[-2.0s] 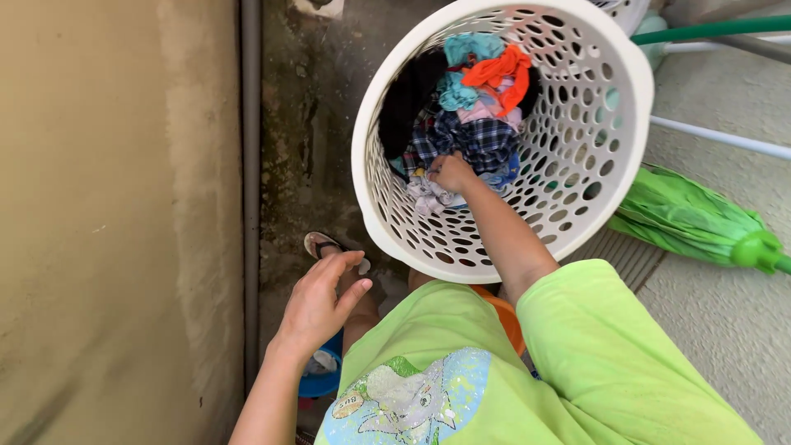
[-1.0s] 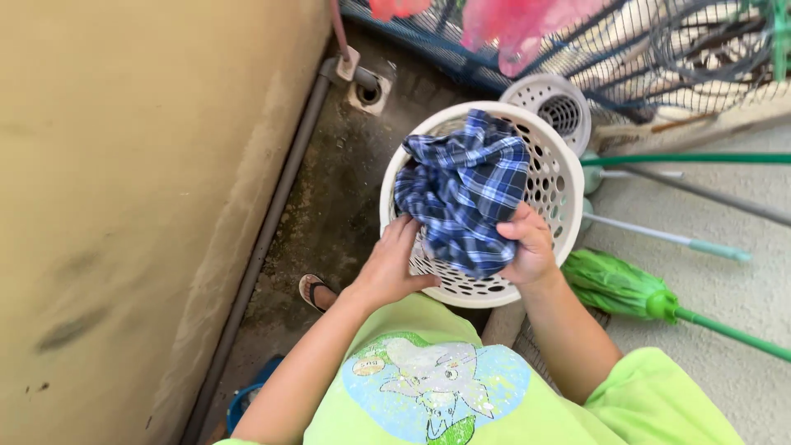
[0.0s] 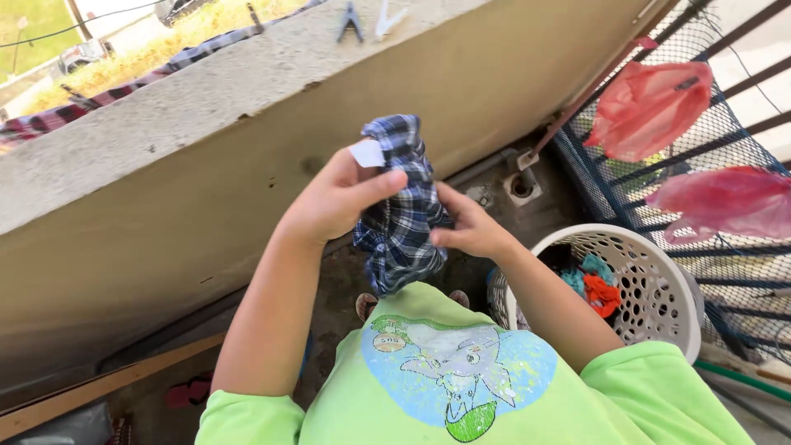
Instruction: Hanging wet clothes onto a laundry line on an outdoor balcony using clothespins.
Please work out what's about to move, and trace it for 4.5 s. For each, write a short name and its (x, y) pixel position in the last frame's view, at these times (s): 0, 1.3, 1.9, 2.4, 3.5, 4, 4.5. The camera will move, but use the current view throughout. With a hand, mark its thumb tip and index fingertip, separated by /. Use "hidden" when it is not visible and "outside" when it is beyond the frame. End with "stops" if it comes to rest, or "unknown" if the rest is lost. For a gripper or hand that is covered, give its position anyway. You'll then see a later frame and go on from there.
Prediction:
blue plaid shorts: (402, 204) (169, 225) (201, 216) (208, 177) (197, 102) (102, 80) outside
grey clothespin: (351, 22) (351, 22) (351, 22) (351, 22) (305, 42) hidden hidden
left hand: (395, 178)/(406, 156) (90, 249)/(33, 199) (89, 247)/(69, 238) (180, 165)/(160, 154) (198, 92)/(173, 78) outside outside
right hand: (428, 235)/(416, 190) (308, 155)/(297, 120) (325, 151)/(318, 144) (343, 19)/(360, 1) (317, 59)/(298, 36) (234, 148)/(205, 139) outside

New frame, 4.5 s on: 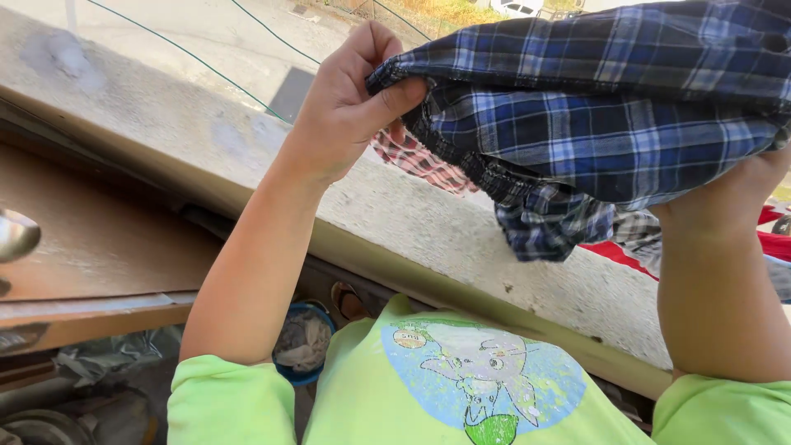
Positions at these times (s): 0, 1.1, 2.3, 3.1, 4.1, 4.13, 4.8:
blue plaid shorts: (593, 117) (357, 82) (341, 149) (342, 144) (333, 140) (334, 141) (271, 101)
grey clothespin: hidden (428, 14) (368, 76) (331, 69) (298, 66) stops
left hand: (418, 84)/(395, 74) outside (260, 57)/(269, 47) (283, 62)/(293, 66) (287, 63)/(291, 52) (286, 63)/(290, 52) (416, 208)/(442, 186)
right hand: (698, 90)/(696, 55) (407, 15)/(411, 12) (350, 86)/(361, 78) (337, 74)/(322, 61) (308, 87)/(313, 51) (313, 90)/(318, 56) (544, 267)/(568, 250)

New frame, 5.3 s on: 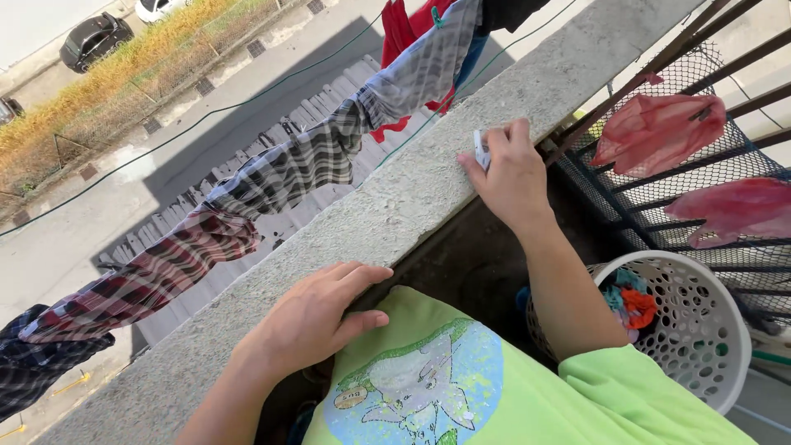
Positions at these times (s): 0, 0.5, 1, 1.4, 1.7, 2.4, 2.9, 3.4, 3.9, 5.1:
white clothespin: (481, 151) (539, 227) (629, 398) (660, 383) hidden hidden hidden hidden hidden hidden
red and black plaid shorts: hidden (581, 310) (581, 310) (581, 310) (581, 310) (585, 312) (733, 327) outside outside (676, 55)
left hand: (384, 322)/(383, 275) (467, 344)/(468, 309) (537, 351)/(537, 327) (603, 352)/(599, 333) (606, 317)/(601, 303) (592, 307)/(584, 295) (677, 323)/(674, 306) outside (702, 229)/(695, 216) outside
right hand: (462, 156)/(487, 138) (510, 237)/(518, 235) (600, 394)/(612, 384) (628, 377)/(629, 371) (583, 332)/(586, 332) (584, 312)/(580, 315) (747, 356)/(743, 349) outside outside (662, 124)/(643, 101)

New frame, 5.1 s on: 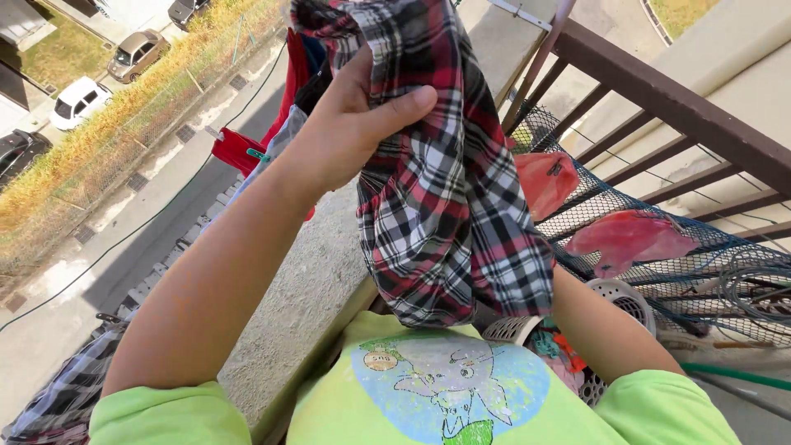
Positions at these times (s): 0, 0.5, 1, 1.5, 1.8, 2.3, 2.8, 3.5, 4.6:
red and black plaid shorts: (445, 173) (439, 53) (438, 12) (396, 71) (379, 68) (395, 33) (389, 104) (408, 92) (427, 86)
left hand: (424, 94)/(423, 52) outside (413, 96)/(417, 91) (348, 113)/(341, 106) (327, 129)/(326, 121) (362, 124)/(354, 111) (356, 143)/(343, 126) (354, 136)/(327, 124) (420, 97)/(417, 95)
right hand: (486, 210)/(467, 187) (548, 46)/(535, 41) outside (430, 43)/(442, 41) outside/(459, 3) outside (448, 35)/(438, 33) (461, 26)/(447, 32) (437, 59)/(428, 49)

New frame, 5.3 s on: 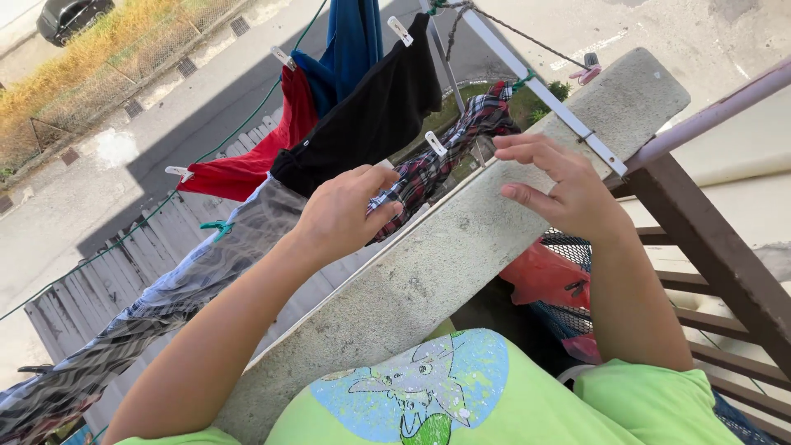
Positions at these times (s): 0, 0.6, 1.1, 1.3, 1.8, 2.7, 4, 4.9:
left hand: (398, 208)/(393, 179) outside/(476, 436) outside outside outside outside outside outside
right hand: (499, 192)/(498, 156) outside outside outside outside (465, 440)/(477, 436) outside outside

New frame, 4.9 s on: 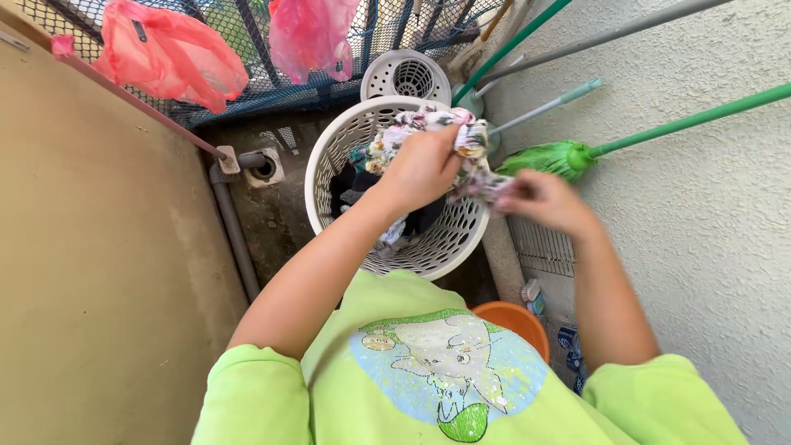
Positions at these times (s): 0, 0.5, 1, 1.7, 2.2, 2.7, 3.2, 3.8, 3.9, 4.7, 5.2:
white floral garment: (433, 142) (411, 107) (439, 139) (505, 165) (514, 163) (457, 163) (363, 205) (411, 117) (429, 106) (368, 173) (351, 154)
small black garment: hidden (443, 156) (472, 152) (435, 177) (408, 157) (377, 133) hidden hidden hidden hidden hidden
left hand: (457, 150)/(461, 141) (395, 87)/(410, 79) (371, 118)/(377, 101) (377, 165)/(362, 141) (391, 170)/(369, 119) (358, 161)/(363, 161) (400, 163)/(399, 152) (206, 228)/(192, 193) (175, 224)/(172, 203) (381, 174)/(325, 96) (215, 170)/(207, 146)
right hand: (502, 203)/(516, 194) (470, 175)/(464, 166) (495, 137)/(486, 125) (506, 147)/(506, 139) (589, 145)/(568, 120) (574, 149)/(536, 115) (401, 188)/(383, 154) outside outside (375, 128)/(362, 118) (468, 51)/(461, 23)

